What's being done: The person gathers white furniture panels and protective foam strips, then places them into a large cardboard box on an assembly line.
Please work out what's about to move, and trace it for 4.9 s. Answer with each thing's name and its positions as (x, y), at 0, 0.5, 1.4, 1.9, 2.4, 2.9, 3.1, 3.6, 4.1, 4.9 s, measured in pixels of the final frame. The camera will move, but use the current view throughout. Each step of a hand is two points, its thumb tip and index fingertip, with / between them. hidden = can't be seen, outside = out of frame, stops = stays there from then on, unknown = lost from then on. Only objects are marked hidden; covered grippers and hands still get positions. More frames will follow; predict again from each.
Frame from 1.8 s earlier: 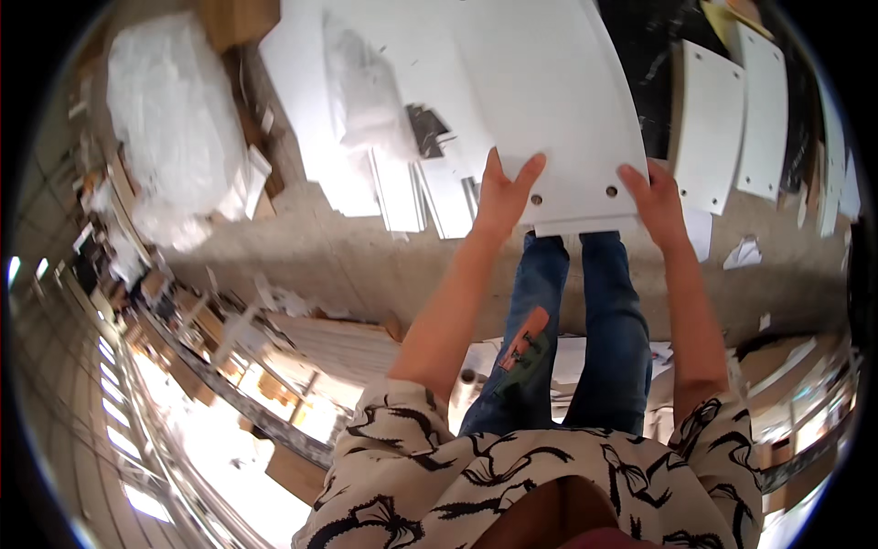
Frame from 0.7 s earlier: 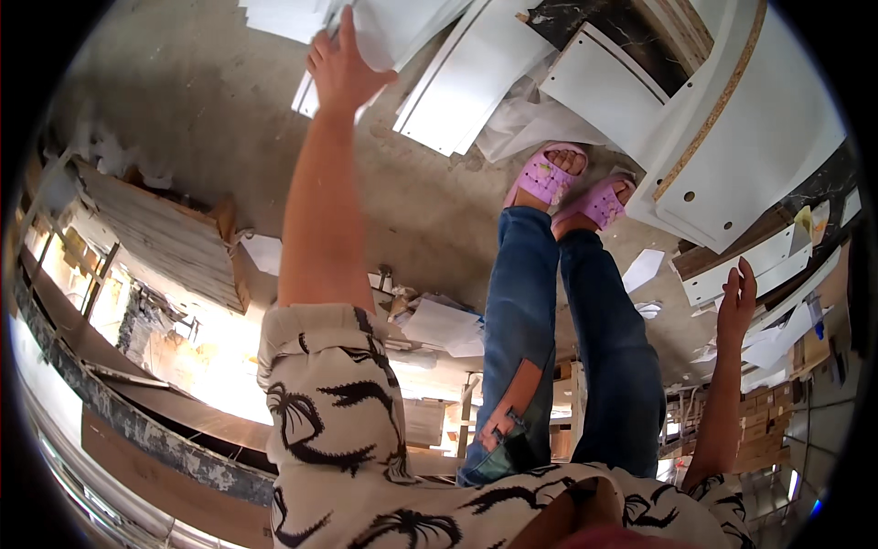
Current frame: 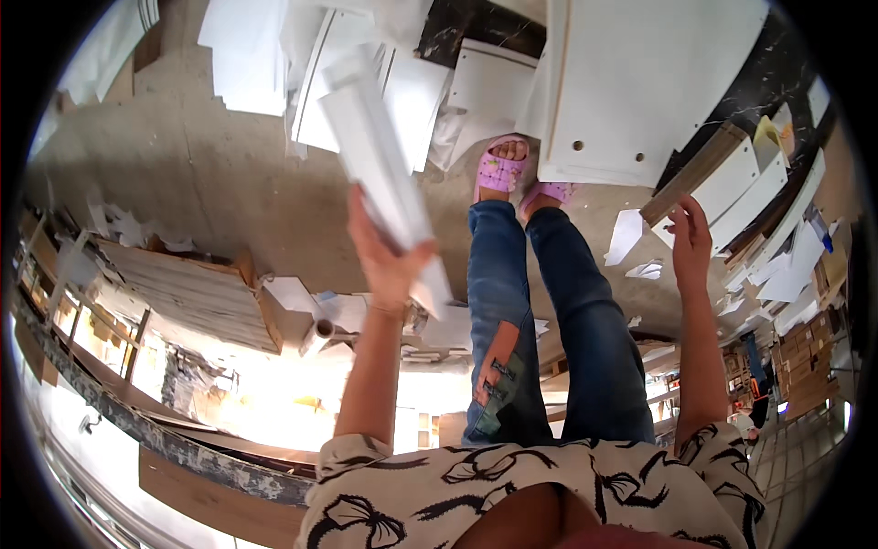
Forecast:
narrow white grooved panels: (381, 172) (641, 87) (612, 56) (617, 73) (549, 175) (558, 177) (549, 179) (549, 189) (531, 276) (299, 478)
stack of wide white drilled panels: (638, 82) (638, 82) (672, 63) (671, 75) (617, 71) (627, 81) (616, 79) (636, 98) (622, 184) (289, 453)
left hand: (436, 240)/(367, 183) (644, 105)/(546, 27) (525, 151)/(522, 143) (548, 131)/(549, 114) (457, 192)/(445, 169) (456, 208)/(449, 187) (448, 209)/(443, 189) (439, 202)/(440, 186) (387, 283)/(375, 251) (260, 524)/(252, 479)
right hand: (678, 212)/(682, 197) (685, 179)/(685, 165) (635, 133)/(614, 123) (634, 108)/(612, 98) (523, 208)/(513, 202) unknown

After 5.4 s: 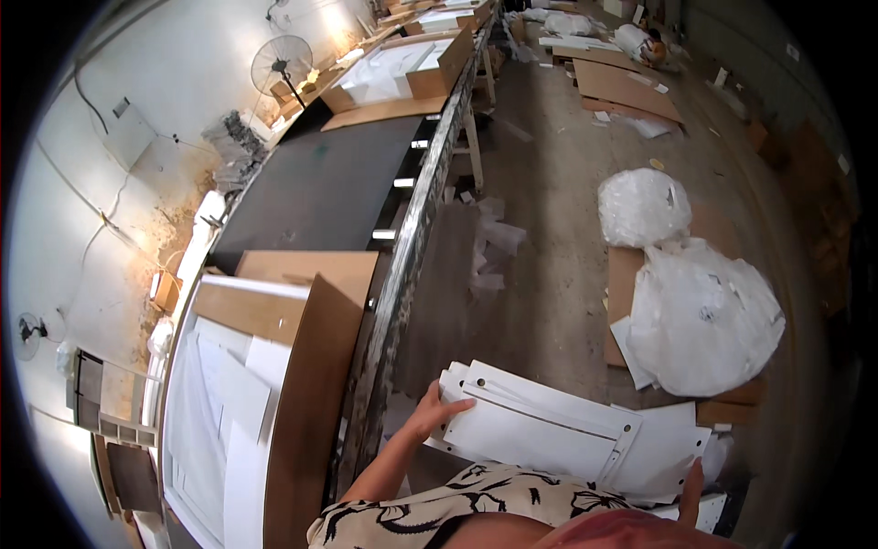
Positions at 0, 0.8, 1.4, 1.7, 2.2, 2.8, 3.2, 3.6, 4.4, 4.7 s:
narrow white grooved panels: (532, 432) (534, 215) (519, 109) (468, 59) (406, 77) (442, 102) (449, 98) (455, 104) (446, 109) (446, 109)
stack of wide white drilled panels: (590, 423) (576, 183) (541, 96) (497, 57) (431, 74) (427, 89) (431, 86) (438, 88) stops
left hand: (469, 403)/(450, 383) (488, 150)/(472, 167) (477, 67)/(464, 87) (439, 39)/(435, 59) (391, 67)/(391, 89) (412, 76)/(413, 99) (415, 71)/(416, 82) (401, 77)/(408, 88) (422, 47)/(419, 51) (435, 55)/(429, 59)
right hand: (699, 458)/(689, 455) (658, 171)/(664, 182) (600, 75)/(609, 83) (535, 18)/(545, 22) (440, 28)/(449, 30) (441, 45)/(448, 46) (446, 44)/(451, 44) (446, 43)/(453, 44) (446, 45)/(450, 49) (443, 38)/(448, 40)

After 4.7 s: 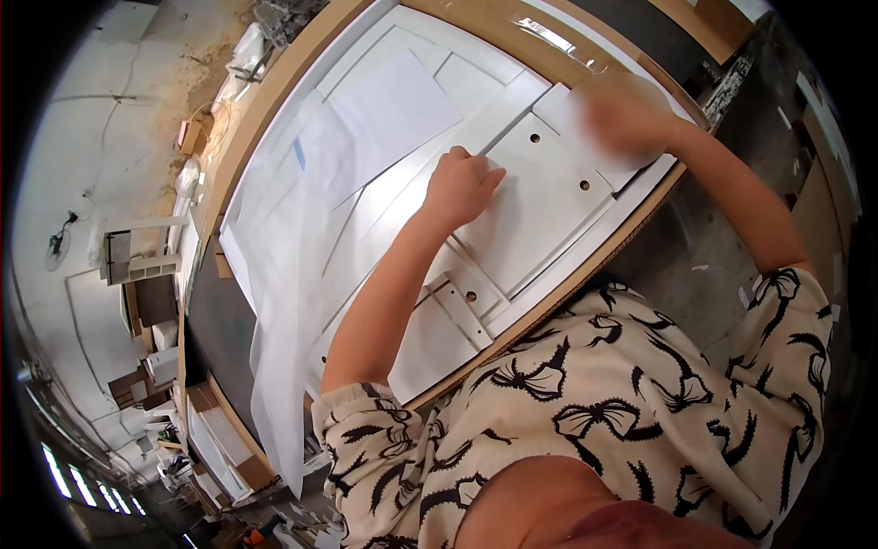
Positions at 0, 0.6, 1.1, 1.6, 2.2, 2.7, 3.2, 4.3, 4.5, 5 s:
narrow white grooved panels: (428, 343) (428, 343) (423, 334) (419, 332) (414, 321) (474, 206) (519, 221) (517, 235) (512, 230) (495, 244)
stack of wide white drilled panels: (487, 226) (429, 262) (429, 262) (429, 262) (429, 262) (429, 262) (401, 350) (358, 356) stops
left hand: (499, 177)/(483, 167) (349, 306)/(334, 296) (364, 392)/(317, 386) (353, 389)/(317, 384) (349, 377)/(327, 369) (392, 313)/(365, 289) (405, 314)/(385, 280) (459, 300)/(432, 253) (457, 296)/(419, 267) (436, 324)/(423, 314)
right hand: (579, 121)/(591, 132) (591, 150)/(572, 127) (457, 323)/(406, 283) (419, 297)/(414, 250) (454, 313)/(405, 266) (484, 146)/(501, 131) (519, 168)/(526, 153) (521, 188)/(521, 164) (520, 188)/(524, 164) (515, 186)/(517, 166)

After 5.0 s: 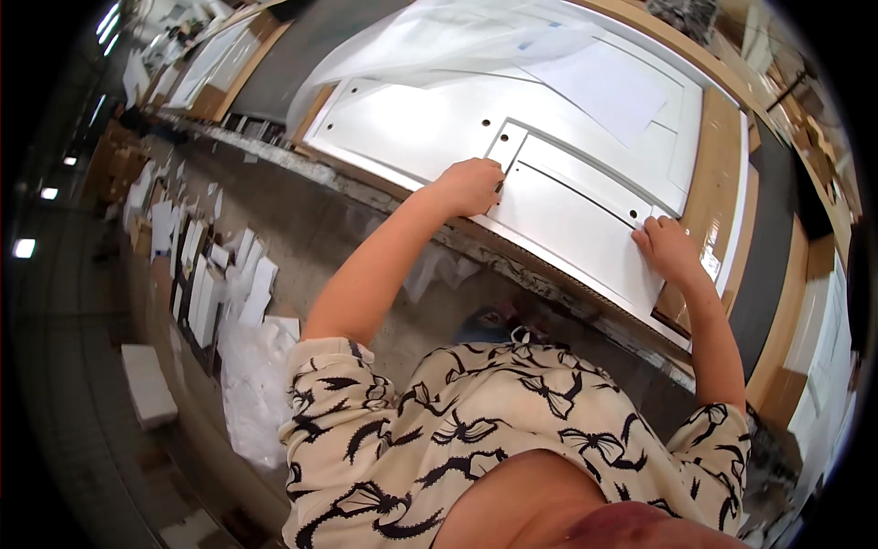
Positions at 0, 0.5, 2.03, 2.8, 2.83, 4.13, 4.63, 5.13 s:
narrow white grooved panels: (576, 231) (337, 154) stops
short white foam strip: hidden hidden hidden (362, 469) (360, 468) (253, 283) (223, 298) (174, 242)
long white foam strip: hidden hidden hidden (266, 398) (261, 395) (259, 297) (216, 305) (164, 240)
large white foam sheet: hidden hidden hidden hidden hidden (265, 297) (215, 288) (174, 213)
left hand: (497, 194)/(497, 180) (419, 310)/(413, 303) (361, 439)/(365, 440) (357, 477)/(364, 476) (355, 476)/(362, 475) (252, 286)/(265, 299) (219, 299)/(225, 301) (169, 242)/(176, 234)
right hand: (637, 233)/(650, 232) (668, 209)/(667, 194) (250, 349)/(250, 348) (266, 388)/(272, 383) (263, 385)/(268, 381) (265, 290)/(263, 283) (217, 249)/(221, 251) (202, 199)/(206, 190)

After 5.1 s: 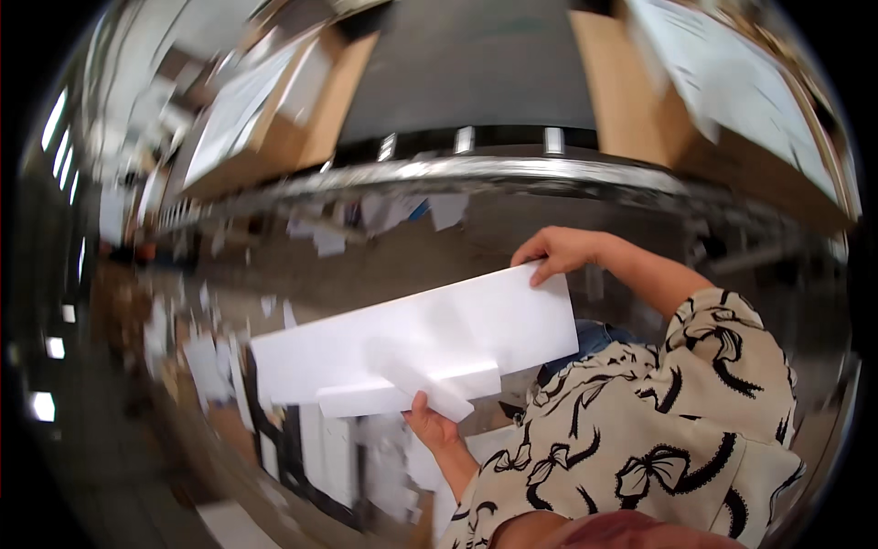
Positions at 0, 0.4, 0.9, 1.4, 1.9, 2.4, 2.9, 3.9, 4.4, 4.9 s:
short white foam strip: (425, 388) (463, 225) (614, 120) (696, 159) (695, 173) (651, 168) (641, 170) hidden hidden hidden
long white foam strip: (409, 393) (450, 224) (582, 116) (680, 149) (671, 168) (689, 164) (689, 164) hidden hidden hidden
large white foam sheet: (418, 336) (447, 179) (543, 83) (518, 83) (505, 103) (506, 99) (521, 99) (614, 190) (598, 174) (595, 154)
left hand: (421, 392)/(407, 374) (465, 235)/(447, 212) (613, 122)/(585, 105) (576, 103)/(549, 88) (547, 119)/(515, 107) (540, 120)/(509, 110) (559, 115)/(530, 101) (591, 185)/(569, 151) (570, 177)/(524, 143) (556, 167)/(518, 143)
right hand: (535, 285)/(518, 272) (574, 178)/(564, 155) (624, 157)/(631, 117) (716, 172)/(706, 150) (717, 183)/(703, 166) (659, 190)/(656, 155) (638, 191)/(652, 185) (720, 174)/(722, 158) (687, 185)/(681, 162) (688, 179)/(682, 158)

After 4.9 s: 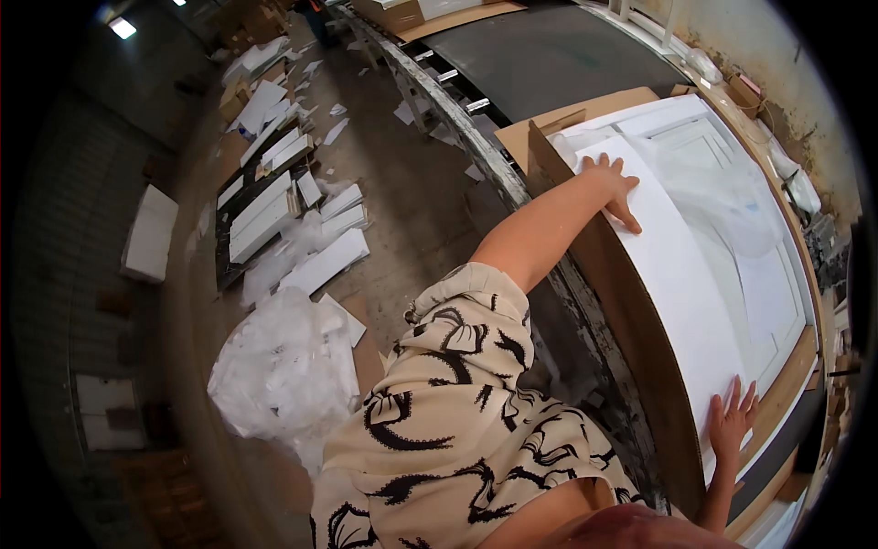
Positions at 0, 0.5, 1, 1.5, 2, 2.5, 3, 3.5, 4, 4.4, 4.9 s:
large white foam sheet: (679, 281) (676, 213) stops
stack of small white grooved panels: hidden (340, 323) (340, 323) (340, 323) (340, 323) (340, 323) (347, 320) (354, 318) (356, 285) (335, 202) (429, 218)
left hand: (637, 235)/(631, 180) (417, 326)/(412, 316) (393, 398)/(392, 406) (414, 379)/(419, 388) (365, 349)/(365, 359) (382, 277)/(383, 287) (371, 302)/(369, 305) (374, 303)/(371, 306) (371, 301)/(372, 308) (338, 216)/(354, 218) (413, 234)/(427, 222)
right hand: (718, 403)/(735, 381) (766, 347)/(774, 322) (489, 112)/(476, 97) (395, 205)/(395, 200) (447, 198)/(451, 196) (367, 238)/(375, 234) (339, 308)/(349, 310) (355, 303)/(362, 303) (369, 275)/(374, 276) (342, 232)/(350, 223) (483, 290)/(482, 288)

